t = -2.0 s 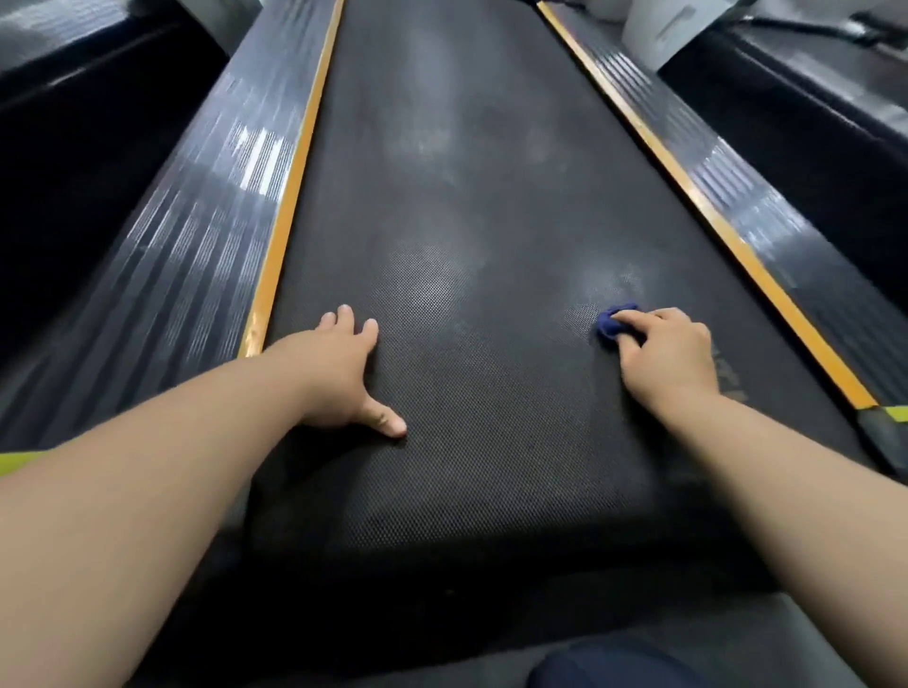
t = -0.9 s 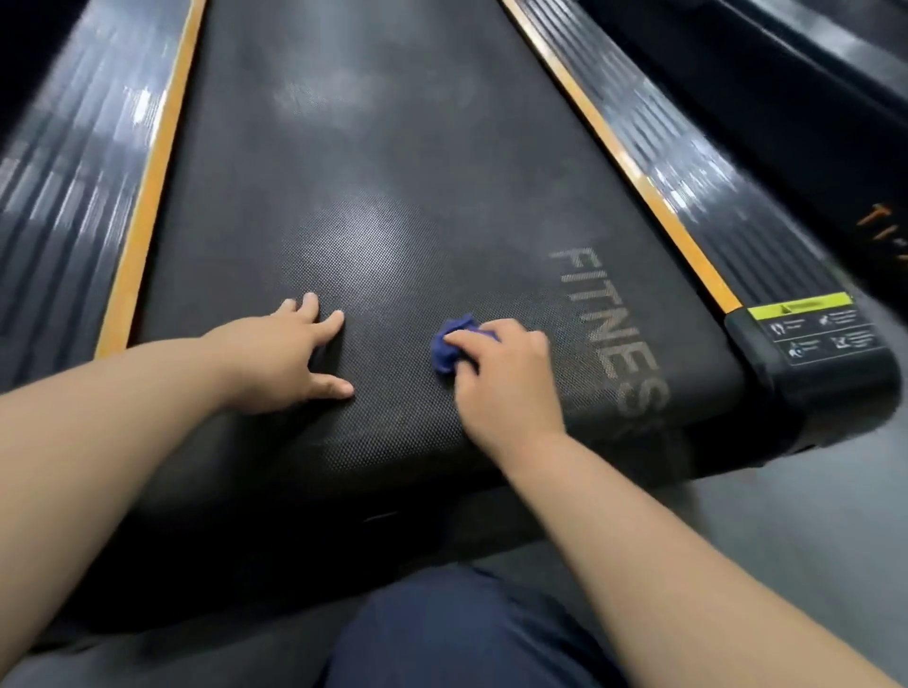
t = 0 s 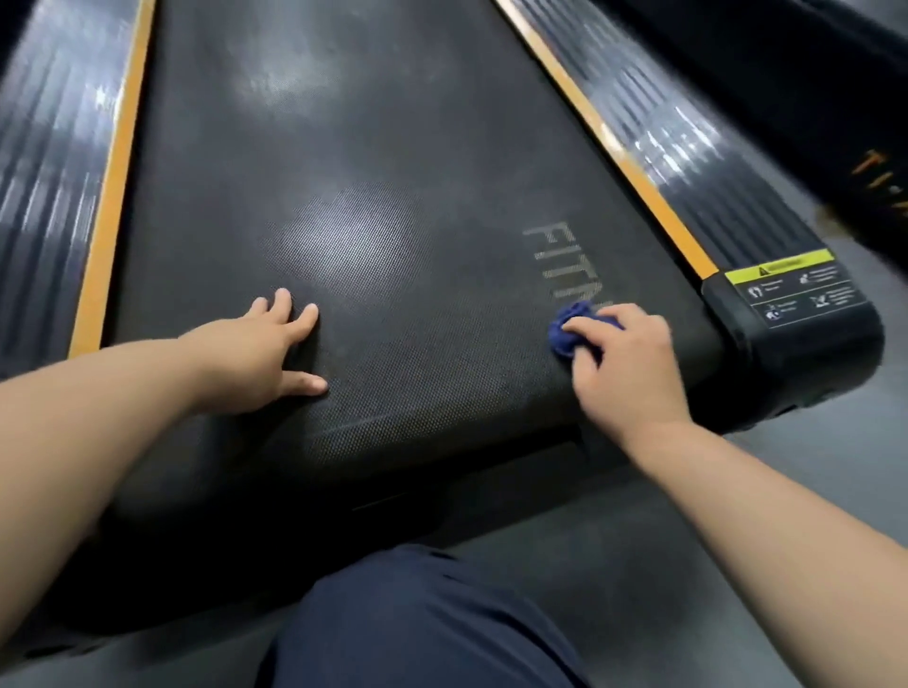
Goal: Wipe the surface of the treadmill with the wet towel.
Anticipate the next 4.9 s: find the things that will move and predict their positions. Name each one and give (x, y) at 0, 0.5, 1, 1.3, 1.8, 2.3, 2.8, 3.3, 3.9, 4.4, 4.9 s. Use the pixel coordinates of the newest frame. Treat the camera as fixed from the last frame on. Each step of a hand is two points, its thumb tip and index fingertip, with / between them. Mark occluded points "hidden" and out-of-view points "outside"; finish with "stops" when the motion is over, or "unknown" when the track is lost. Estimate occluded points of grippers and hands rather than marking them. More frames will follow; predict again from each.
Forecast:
dark blue towel: (575, 328) (623, 325) (635, 311) (661, 303) (632, 272) (568, 250) (533, 241) (581, 284) (544, 180) (505, 165) (480, 181)
left hand: (325, 380)/(314, 299) (449, 357)/(441, 269) (463, 368)/(458, 276) (461, 369)/(459, 276) (461, 368)/(461, 273) (461, 368)/(461, 273) (462, 370)/(461, 274) (534, 308)/(480, 237) (565, 176)/(539, 159) (506, 172)/(504, 149) (483, 193)/(478, 169)
right hand: (586, 351)/(567, 333) (637, 342)/(624, 328) (647, 332)/(641, 325) (676, 322)/(663, 312) (652, 278)/(637, 262) (582, 245)/(568, 230) (539, 237)/(525, 228) (664, 199)/(674, 158) (665, 227)/(664, 184) (665, 230)/(662, 188) (652, 225)/(654, 183)

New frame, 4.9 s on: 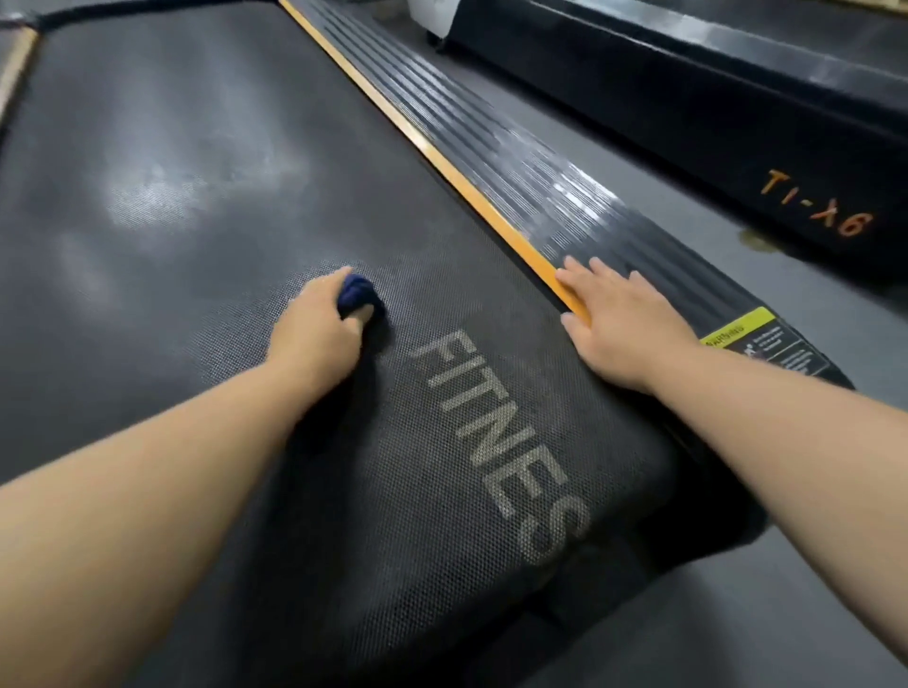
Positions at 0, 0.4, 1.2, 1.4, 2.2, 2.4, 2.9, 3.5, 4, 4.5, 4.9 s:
dark blue towel: (357, 295) (400, 266) (453, 309) (428, 222) (486, 253) (444, 184) (501, 252) (511, 272) (596, 360) (617, 399) (655, 437)
left hand: (363, 310)/(355, 282) (401, 280)/(395, 245) (431, 326)/(457, 296) (421, 237)/(428, 209) (467, 255)/(497, 229) (438, 200)/(426, 182) (505, 263)/(498, 243) (496, 284)/(503, 253) (572, 354)/(600, 328) (589, 407)/(625, 375) (627, 445)/(648, 406)
right hand: (564, 313)/(555, 264) (562, 302)/(555, 259) (560, 303)/(553, 257) (562, 303)/(553, 258) (575, 305)/(553, 256) (576, 307)/(550, 258) (571, 312)/(552, 261) (675, 338)/(660, 305) (679, 338)/(658, 304) (678, 339)/(655, 305) (703, 333)/(666, 320)

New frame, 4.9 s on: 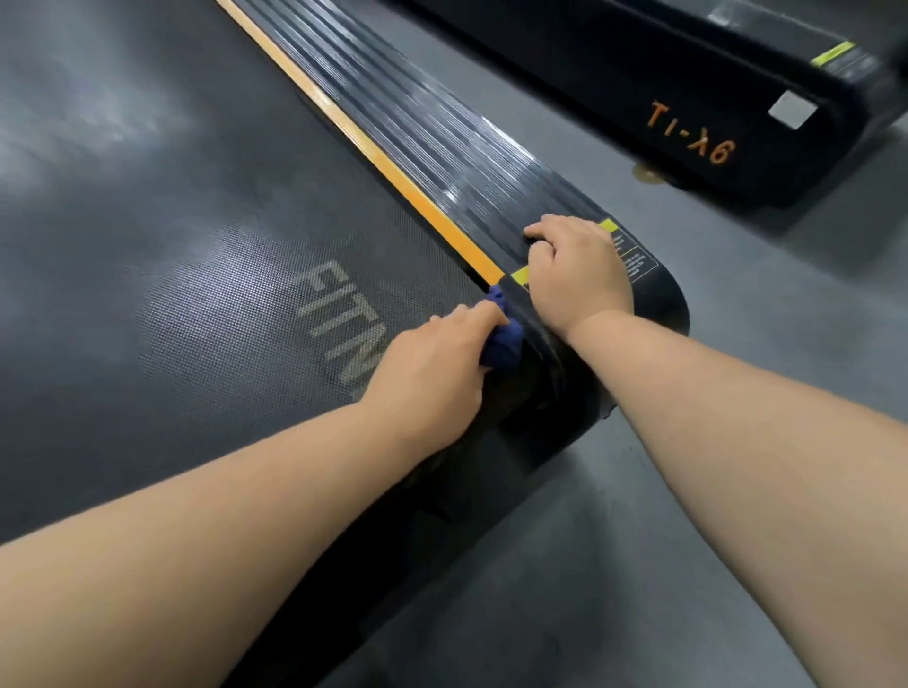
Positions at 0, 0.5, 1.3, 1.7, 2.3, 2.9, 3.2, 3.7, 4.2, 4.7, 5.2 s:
dark blue towel: (504, 338) (415, 302) (380, 242) (315, 166) (269, 186) (314, 332) (325, 391) (430, 333) (358, 389) (419, 362) (398, 406)
left hand: (479, 347)/(497, 311) (401, 316)/(420, 280) (355, 254)/(380, 226) (284, 182)/(309, 156) (245, 203)/(281, 175) (292, 354)/(326, 297) (217, 366)/(265, 305) (215, 395)/(240, 333) (212, 400)/(235, 333) (204, 562)/(172, 419) (204, 551)/(168, 413)
right hand: (547, 241)/(524, 236) (501, 259)/(490, 249) (445, 228)/(441, 180) (430, 215)/(424, 170) (430, 215)/(426, 170) (437, 238)/(426, 217) (313, 388)/(325, 339) (415, 346)/(448, 312) (364, 419)/(377, 371) (422, 395)/(428, 339) (414, 445)/(409, 384)

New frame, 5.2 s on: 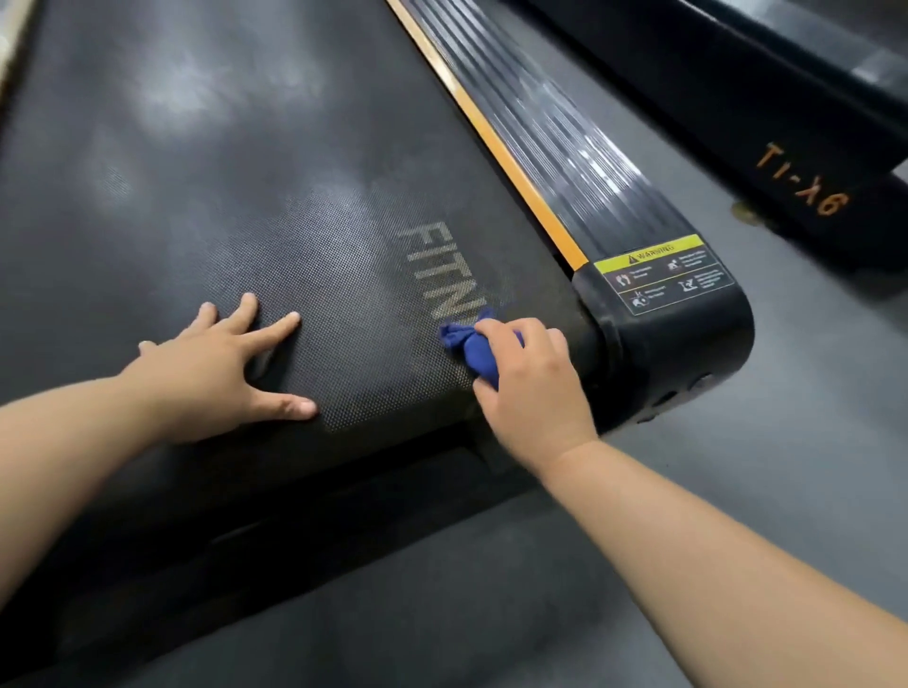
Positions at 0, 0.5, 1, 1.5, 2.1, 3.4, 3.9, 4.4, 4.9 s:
dark blue towel: (474, 348) (436, 341) (311, 370) (204, 390) (180, 400) outside outside (99, 442) (169, 447)
left hand: (313, 409)/(299, 309) (312, 412)/(304, 310) (135, 463)/(146, 354) (123, 465)/(142, 358) (78, 478)/(110, 379) outside outside outside outside
right hand: (479, 382)/(487, 332) (437, 365)/(449, 315) (321, 378)/(319, 335) (214, 408)/(206, 361) (200, 412)/(187, 358) outside outside (98, 479)/(102, 436) (176, 485)/(174, 435)

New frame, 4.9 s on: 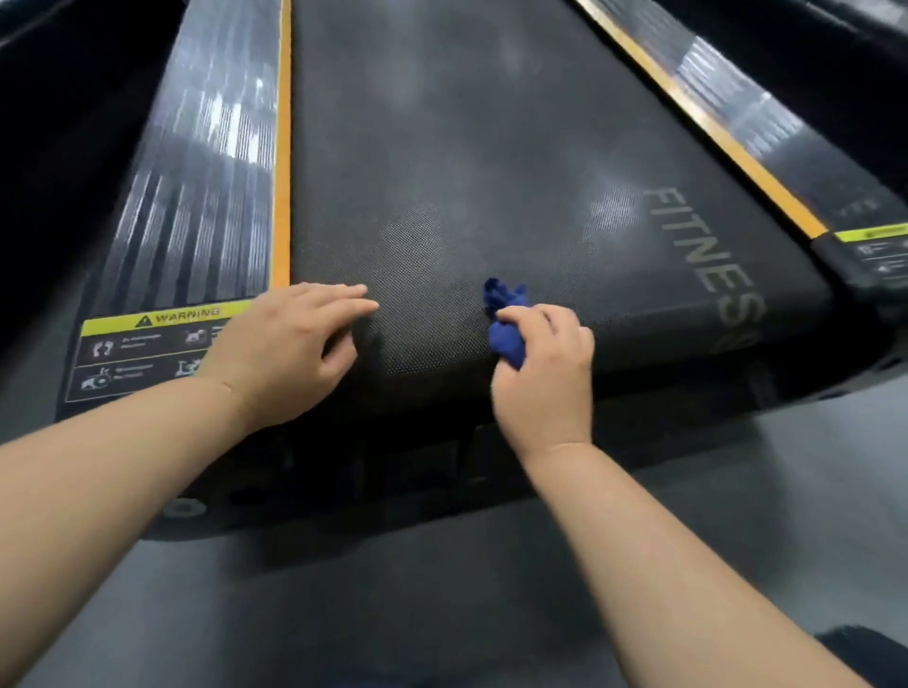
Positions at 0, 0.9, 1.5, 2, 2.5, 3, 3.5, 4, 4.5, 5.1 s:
dark blue towel: (505, 326) (752, 291) (823, 341) (758, 360) (751, 353) (784, 326) (774, 366) (603, 398) (581, 370) (579, 390)
left hand: (352, 339)/(367, 317) (636, 313)/(639, 271) (683, 334)/(692, 279) (688, 330)/(690, 276) (689, 323)/(687, 281) (669, 291)/(673, 290) (676, 304)/(667, 301) (628, 329)/(641, 312) (467, 337)/(495, 311) (563, 405)/(561, 375)
right hand: (515, 356)/(503, 320) (735, 309)/(747, 277) (811, 340)/(810, 341) (722, 376)/(753, 350) (712, 373)/(765, 338) (759, 346)/(794, 316) (758, 371)/(794, 352) (584, 408)/(587, 383) (563, 404)/(581, 358) (695, 357)/(671, 335)

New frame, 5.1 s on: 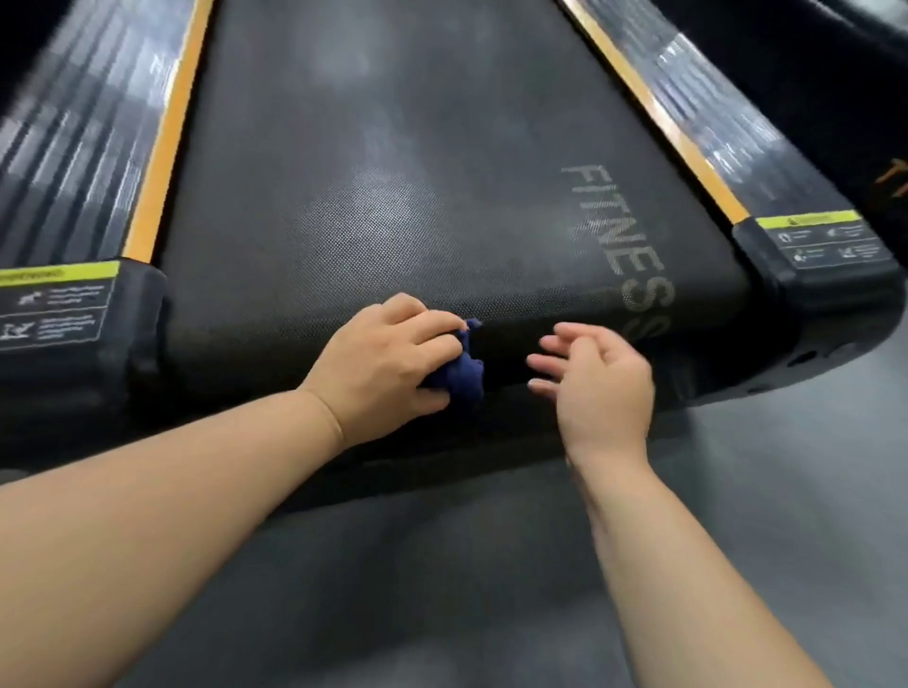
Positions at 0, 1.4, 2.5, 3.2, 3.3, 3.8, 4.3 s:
dark blue towel: (460, 370) (204, 353) (425, 382) (322, 406) (323, 406) (472, 396) (284, 560)
left hand: (439, 385)/(445, 355) (211, 372)/(172, 349) (430, 369)/(412, 376) (324, 393)/(332, 382) (333, 393)/(331, 383) (437, 368)/(447, 380) (230, 569)/(254, 466)
right hand: (579, 340)/(559, 316) (431, 263)/(424, 250) (417, 276)/(425, 255) (418, 276)/(428, 254) (418, 277)/(425, 254) (423, 263)/(424, 254) (315, 487)/(296, 494)

